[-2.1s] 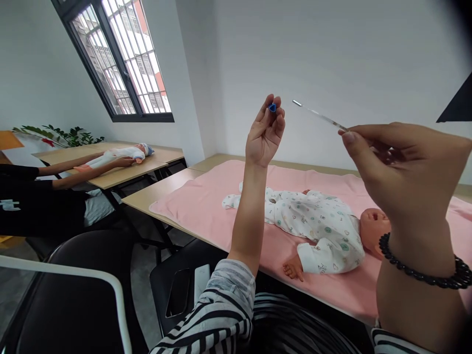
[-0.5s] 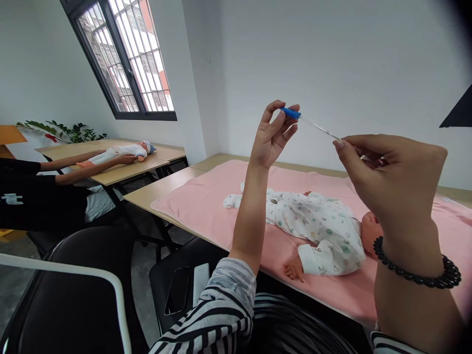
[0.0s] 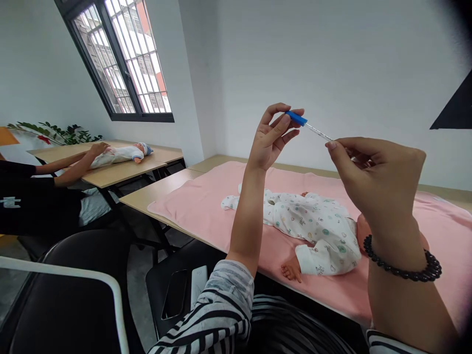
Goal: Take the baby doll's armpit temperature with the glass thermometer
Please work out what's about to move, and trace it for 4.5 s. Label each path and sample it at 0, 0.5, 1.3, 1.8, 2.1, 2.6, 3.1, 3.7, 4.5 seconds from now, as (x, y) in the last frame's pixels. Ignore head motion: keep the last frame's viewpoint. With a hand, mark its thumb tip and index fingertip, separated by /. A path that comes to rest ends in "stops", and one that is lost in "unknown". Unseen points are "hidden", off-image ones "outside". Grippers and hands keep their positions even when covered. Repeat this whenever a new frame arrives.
left hand: (288, 118)/(288, 111) (288, 117)/(287, 109) (267, 114)/(281, 96) (285, 112)/(291, 95) (274, 112)/(284, 89) (260, 116)/(273, 100) (267, 112)/(276, 96) (271, 105)/(277, 90) (261, 113)/(289, 91)
right hand: (339, 152)/(330, 154) (339, 145)/(328, 154) (330, 149)/(323, 154) (327, 145)/(320, 153) (325, 146)/(318, 157) (326, 146)/(319, 157) (324, 147)/(318, 159) (323, 145)/(315, 157) (323, 143)/(314, 156)

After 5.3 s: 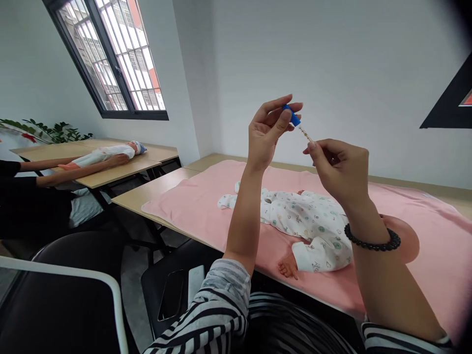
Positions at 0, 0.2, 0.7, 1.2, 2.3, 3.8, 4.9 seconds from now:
glass thermometer: (306, 136) (306, 141) (315, 151) (315, 142) (312, 130) (316, 145) (327, 140)
blue thermometer cap: (292, 116) (298, 120) (318, 135) (309, 123) (294, 109) (312, 120) (321, 122)
left hand: (272, 112)/(285, 94) (298, 113)/(296, 97) (269, 108)/(300, 102) (275, 101)/(295, 92) (268, 103)/(273, 86) (320, 136)/(324, 108) (324, 125)/(329, 108)
right hand: (310, 146)/(305, 155) (308, 150)/(301, 160) (314, 158)/(303, 164) (317, 149)/(307, 158) (318, 139)/(313, 151) (308, 146)/(320, 129) (324, 136)/(329, 132)

